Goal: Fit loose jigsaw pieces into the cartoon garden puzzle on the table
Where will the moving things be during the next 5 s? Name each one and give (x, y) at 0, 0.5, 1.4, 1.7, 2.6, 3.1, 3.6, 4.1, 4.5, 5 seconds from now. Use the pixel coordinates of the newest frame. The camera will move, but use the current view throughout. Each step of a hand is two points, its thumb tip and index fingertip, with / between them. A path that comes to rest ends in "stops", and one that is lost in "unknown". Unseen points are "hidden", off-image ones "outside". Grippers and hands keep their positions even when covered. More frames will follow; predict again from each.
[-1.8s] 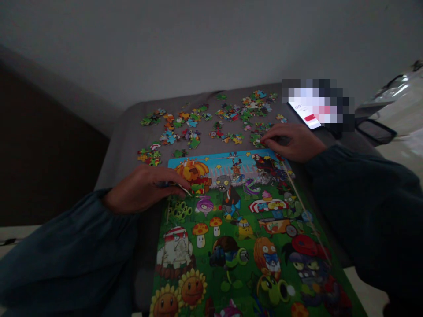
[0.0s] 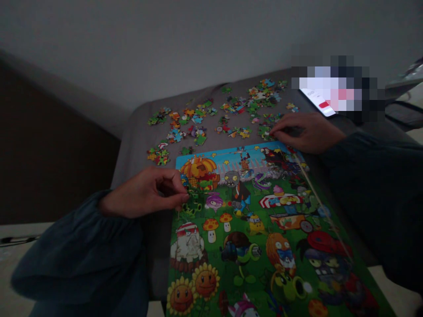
green jigsaw piece: (192, 195) (191, 191) (190, 199) (190, 200) (191, 196) (191, 191) (181, 188) (185, 193) (187, 200) (187, 202)
left hand: (189, 202)/(178, 201) (187, 198)/(198, 188) (184, 205)/(185, 210) (182, 202)/(187, 206) (185, 200)/(186, 202) (194, 183)/(192, 183) (177, 180)/(175, 182) (190, 201)/(183, 190) (187, 209)/(184, 204) (185, 213)/(184, 208)

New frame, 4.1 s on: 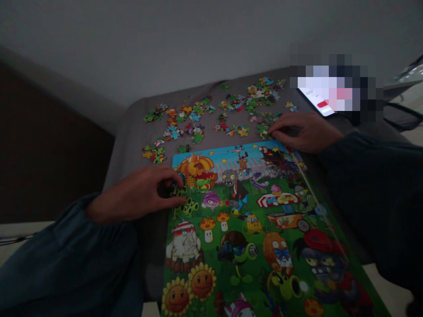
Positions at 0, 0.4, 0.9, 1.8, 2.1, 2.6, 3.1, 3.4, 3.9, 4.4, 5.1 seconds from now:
green jigsaw piece: (182, 192) (183, 199) (183, 201) (189, 205) (190, 205) (190, 201) (191, 200) (191, 199) (189, 197) (187, 197) (191, 198)
left hand: (187, 200)/(180, 189) (184, 209)/(180, 203) (181, 212)/(181, 207) (192, 214)/(190, 207) (193, 216)/(189, 208) (197, 211)/(185, 204) (198, 211)/(186, 206) (201, 207)/(187, 204) (196, 203)/(181, 201) (170, 198)/(175, 176) (190, 200)/(192, 202)

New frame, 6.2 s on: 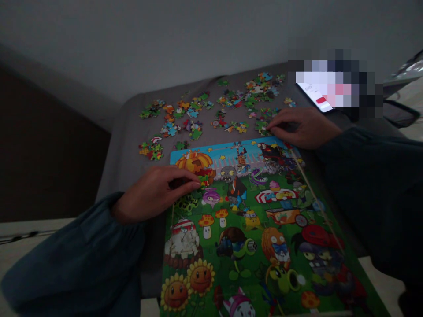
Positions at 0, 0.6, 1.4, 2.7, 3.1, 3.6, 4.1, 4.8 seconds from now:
left hand: (200, 185)/(200, 185) (203, 186)/(201, 186) (200, 197)/(196, 175) (189, 235)/(194, 189) (180, 236)/(190, 193) (181, 236)/(190, 193) (214, 210)/(230, 172) (219, 209)/(237, 174)

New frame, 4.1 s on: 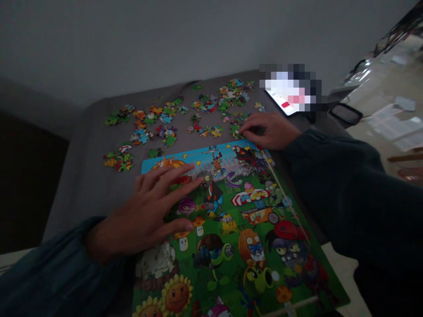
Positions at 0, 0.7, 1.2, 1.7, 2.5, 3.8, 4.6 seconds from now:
left hand: (190, 221)/(204, 180) (196, 219)/(211, 182) (180, 203)/(193, 170) (130, 103)/(136, 91) (124, 98)/(130, 86) (130, 103)/(135, 97) (133, 106)/(138, 98)
right hand: (244, 133)/(240, 137) (243, 133)/(240, 137) (243, 133)/(240, 137) (242, 133)/(236, 136) (223, 214)/(204, 193) stops

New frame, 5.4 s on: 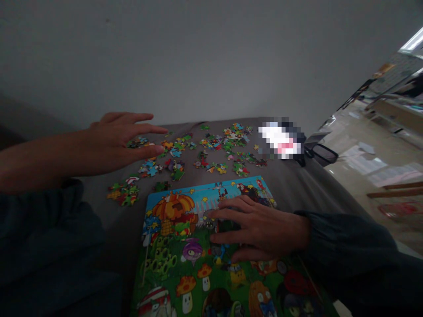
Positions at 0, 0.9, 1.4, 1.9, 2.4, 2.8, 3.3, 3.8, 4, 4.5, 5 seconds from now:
left hand: (157, 146)/(157, 134) (160, 148)/(159, 136) (163, 148)/(159, 136) (167, 151)/(163, 138) (168, 150)/(164, 138) (164, 148)/(162, 138) (164, 149)/(162, 137) stops
right hand: (232, 264)/(211, 242) (237, 307)/(204, 271) (236, 306)/(203, 270) (239, 307)/(204, 274) (240, 314)/(204, 273) (239, 311)/(204, 273) (238, 309)/(204, 273) (233, 277)/(207, 241) (230, 257)/(210, 230) stops

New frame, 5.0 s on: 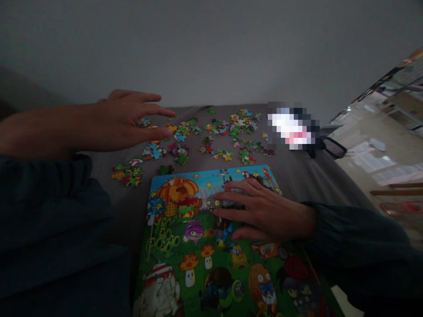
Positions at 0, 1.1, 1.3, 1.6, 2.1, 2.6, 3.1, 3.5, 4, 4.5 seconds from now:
left hand: (169, 133)/(166, 120) (171, 132)/(166, 119) (172, 132)/(165, 119) (172, 131)/(165, 119) (171, 131)/(165, 120) (170, 132)/(164, 120) (170, 131)/(165, 121) (170, 133)/(165, 121) (177, 159)/(181, 151) (183, 162)/(184, 153)
right hand: (232, 239)/(215, 215) (237, 282)/(206, 250) (236, 283)/(206, 250) (235, 277)/(206, 249) (233, 248)/(212, 219) (231, 234)/(215, 212) (231, 235)/(215, 212) (231, 235)/(215, 212) (231, 224)/(215, 203) (235, 218)/(221, 198)

